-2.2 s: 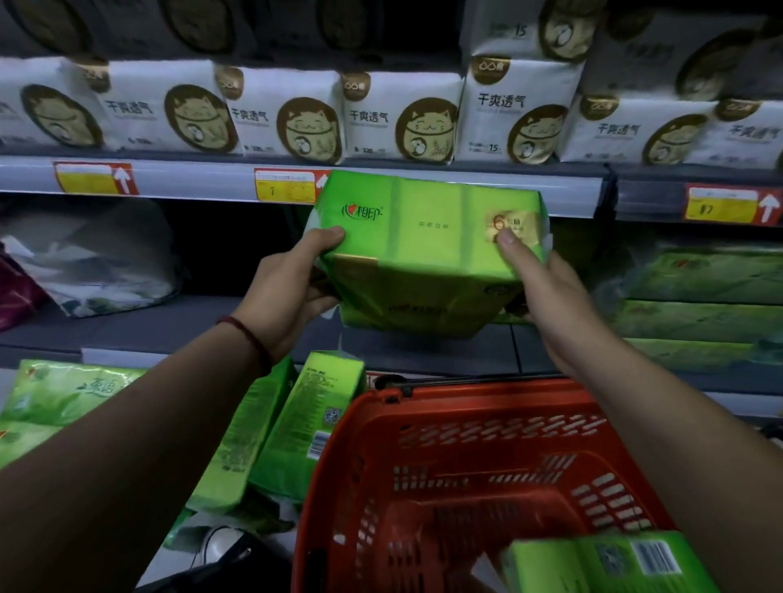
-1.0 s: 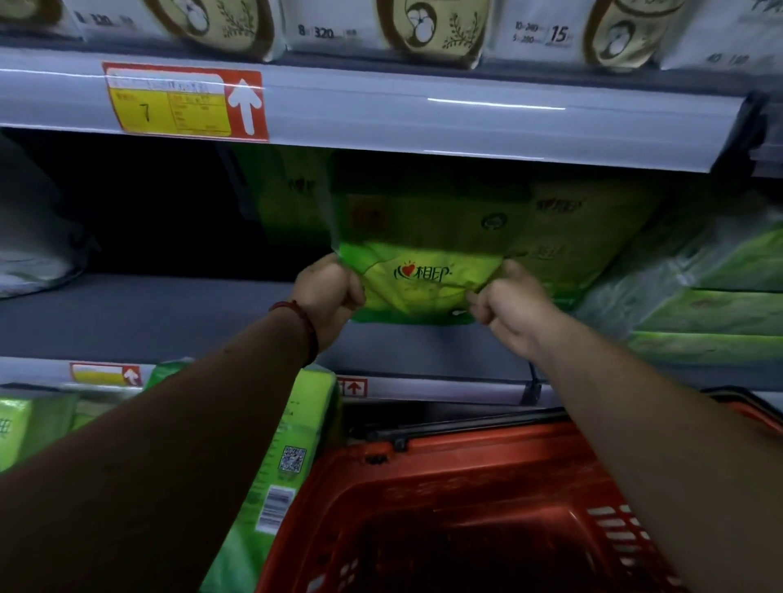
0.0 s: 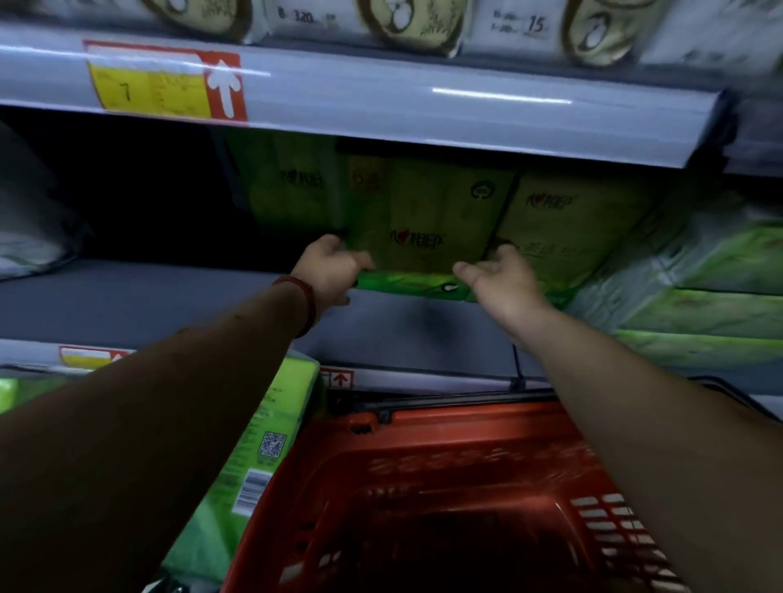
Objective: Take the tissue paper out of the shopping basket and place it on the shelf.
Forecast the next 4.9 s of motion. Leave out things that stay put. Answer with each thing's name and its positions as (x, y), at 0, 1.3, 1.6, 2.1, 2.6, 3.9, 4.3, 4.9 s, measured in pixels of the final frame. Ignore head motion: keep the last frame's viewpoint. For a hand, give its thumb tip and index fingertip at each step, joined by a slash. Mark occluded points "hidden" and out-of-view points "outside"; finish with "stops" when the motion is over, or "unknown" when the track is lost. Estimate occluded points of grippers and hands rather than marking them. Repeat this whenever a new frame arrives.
green tissue multipack: (422, 223) (463, 256) stops
left hand: (367, 262)/(339, 241) outside outside/(560, 536) outside/(533, 444) outside/(592, 294) (641, 370)/(384, 307) (395, 192)/(491, 265) (363, 407)/(349, 328)
right hand: (455, 262)/(489, 247) outside/(645, 577) outside/(669, 517) outside/(686, 466) unknown

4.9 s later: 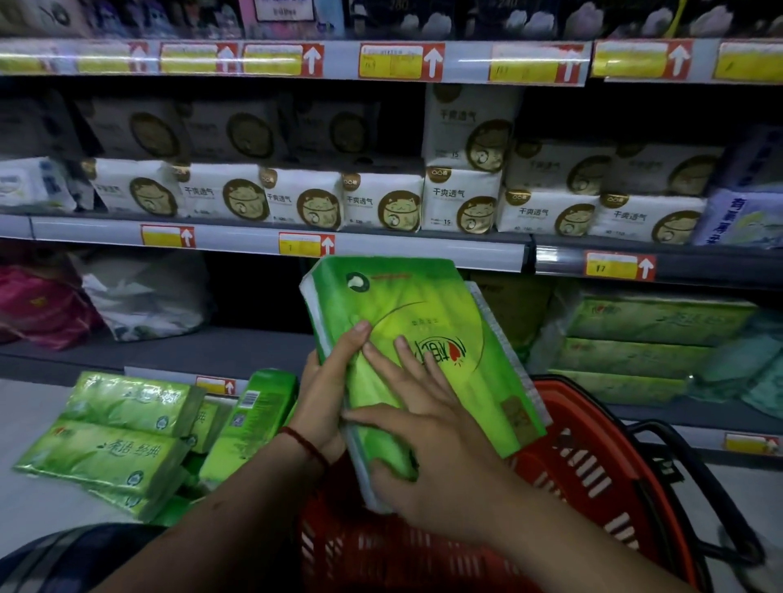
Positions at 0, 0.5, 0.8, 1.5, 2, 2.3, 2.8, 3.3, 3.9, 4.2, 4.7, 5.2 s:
green tissue multipack: (422, 367) (356, 358) (371, 332) (391, 285) (427, 289) (433, 286) (451, 292) (398, 276) (270, 290) (266, 293) (306, 320) (310, 309)
left hand: (371, 324)/(370, 328) (297, 331)/(312, 325) (301, 336)/(331, 323) (270, 309)/(302, 295) (333, 310)/(370, 313) (354, 324)/(372, 310) (339, 320)/(343, 286) (312, 270)/(318, 273) (199, 241)/(224, 255) (214, 282)/(223, 279) (252, 288)/(272, 293) (268, 329)/(277, 316)
right hand: (371, 457)/(336, 401) (441, 379)/(490, 353) (448, 359)/(441, 349) (526, 323)/(486, 326) (547, 305)/(528, 293) (460, 321)/(462, 297) (510, 317)/(499, 286) (440, 308)/(471, 253) (301, 321)/(323, 278) (287, 319)/(311, 281) (333, 315)/(350, 305) (352, 349)/(342, 327)

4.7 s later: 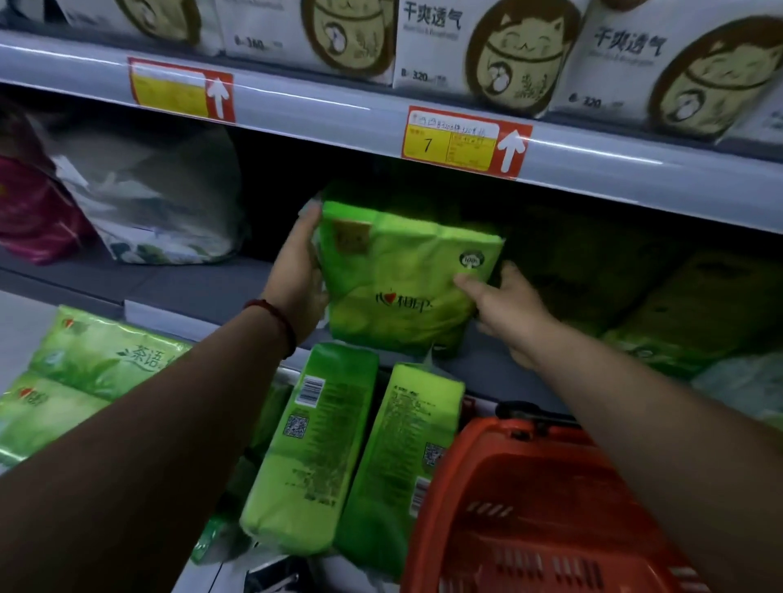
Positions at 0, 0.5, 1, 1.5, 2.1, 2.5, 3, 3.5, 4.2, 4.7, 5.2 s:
green tissue multipack: (404, 281) (402, 260) (426, 237) (430, 236) (425, 237) (425, 244) stops
red shopping basket: (557, 520) (557, 520) (557, 520) (557, 520) (557, 520) (557, 520) (669, 589) outside outside stops
green tissue multipack: (401, 465) (401, 465) (401, 465) (401, 465) (401, 465) (401, 465) (401, 465) (401, 465) (415, 501) (412, 463) (416, 441)
left hand: (326, 217)/(358, 230) (336, 284)/(352, 264) (387, 286)/(355, 256) (384, 283)/(373, 255) (393, 275)/(379, 256) (425, 257)/(424, 231) outside outside/(693, 562) (431, 527)/(432, 481) (432, 532)/(379, 461) (472, 488)/(394, 413)
right hand: (450, 280)/(472, 264) (462, 333)/(448, 296) (456, 304)/(465, 292) (460, 290)/(464, 289) (458, 303)/(458, 298) (458, 350)/(462, 339) outside/(476, 526) (729, 577)/(690, 509) (557, 588)/(550, 488) (468, 465)/(446, 376) (457, 439)/(449, 380)

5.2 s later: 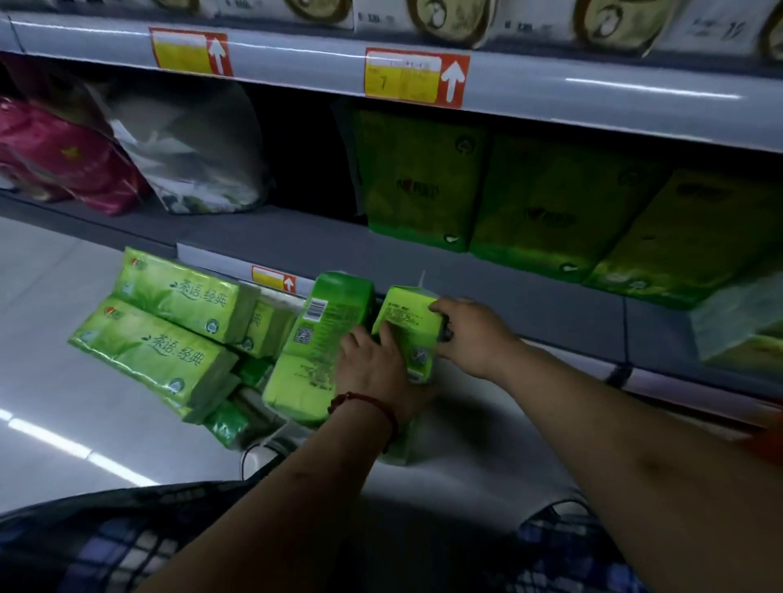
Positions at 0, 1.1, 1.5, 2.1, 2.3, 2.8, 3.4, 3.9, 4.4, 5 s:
green tissue multipack: (406, 355) (402, 353) (352, 247) (322, 207) (337, 217) (355, 237) (395, 263) (409, 276) (450, 290) (541, 258)
left hand: (439, 383)/(381, 326) (375, 348)/(316, 294) (196, 268)/(246, 251) (100, 148)/(187, 159) (131, 173)/(204, 178) (59, 131)/(180, 175) (211, 270)/(257, 247) (332, 282)/(331, 245) (383, 229)/(379, 214) (484, 180)/(491, 202)
right hand: (433, 347)/(432, 302) (473, 340)/(494, 336) (475, 235)/(453, 257) (537, 149)/(468, 185) (553, 158)/(456, 186) (540, 149)/(499, 150) (495, 183)/(513, 185) (487, 205)/(498, 202) (530, 210)/(544, 200) (678, 138)/(644, 183)

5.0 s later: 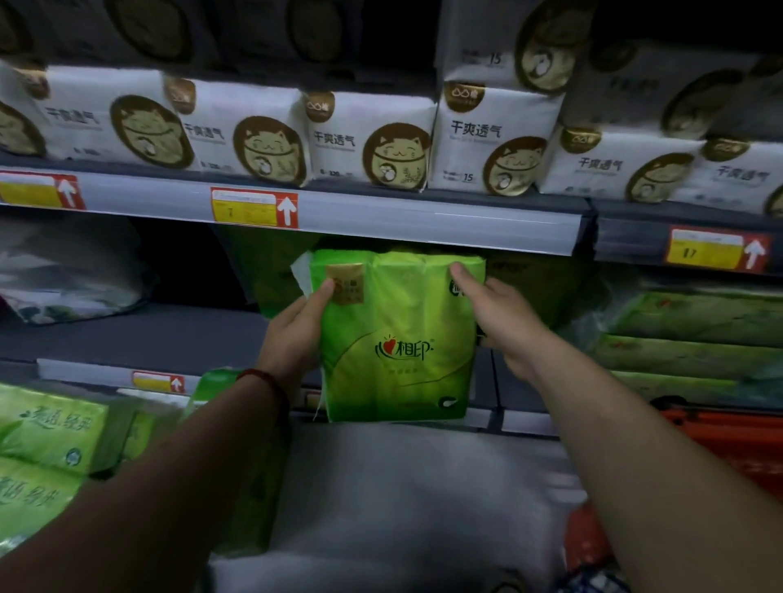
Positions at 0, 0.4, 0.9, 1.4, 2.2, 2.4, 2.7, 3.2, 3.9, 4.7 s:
green tissue multipack: (396, 336) (414, 323) (414, 318) (415, 313) (385, 338) stops
green tissue multipack: (239, 459) (239, 459) (239, 459) (239, 459) (197, 487) (198, 478) (202, 458) (188, 472) (96, 437) (22, 405)
left hand: (332, 282)/(341, 299) (358, 275)/(363, 283) (364, 273)/(360, 287) (368, 285)/(364, 284) (222, 451)/(179, 414) (218, 496)/(155, 463) (250, 481)/(166, 434) (222, 443)/(170, 430) outside/(46, 421) outside/(6, 379)
right hand: (450, 250)/(458, 270) (474, 263)/(478, 280) (458, 279)/(482, 291) (445, 278)/(480, 287) (298, 394)/(321, 340) (225, 440)/(243, 376) (227, 440)/(222, 401) (272, 429)/(275, 383) (250, 399)/(286, 388) (215, 341)/(259, 310)

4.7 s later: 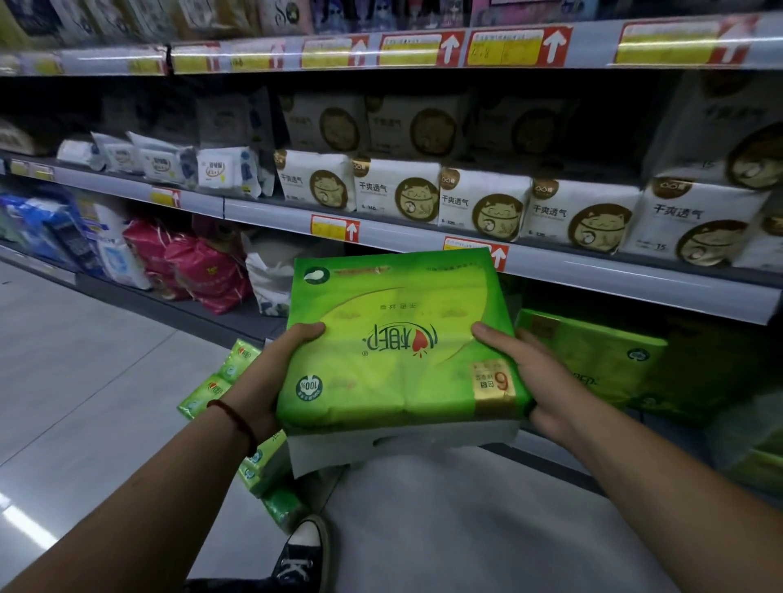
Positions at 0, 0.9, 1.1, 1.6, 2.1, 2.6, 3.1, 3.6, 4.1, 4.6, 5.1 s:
green tissue multipack: (401, 345) (419, 340) (407, 356) (414, 351) (415, 366) (399, 347) (408, 360) (409, 389) (415, 390) (427, 334) (438, 325)
left hand: (325, 331)/(342, 336) (318, 320)/(344, 331) (287, 296)/(338, 321) (324, 323)/(343, 325) (330, 336)/(353, 347) (328, 321)/(346, 321) (291, 295)/(317, 323) (352, 365)/(346, 351) (377, 318)/(376, 336) (386, 289)/(387, 312) (402, 306)/(400, 313)
right hand: (471, 336)/(477, 324) (489, 384)/(497, 327) (526, 374)/(501, 311) (483, 352)/(486, 312) (493, 358)/(491, 318) (486, 352)/(472, 373) (498, 337)/(493, 343) (484, 330)/(489, 334) (441, 339)/(463, 328) (449, 319)/(476, 292) (463, 318)/(500, 304)

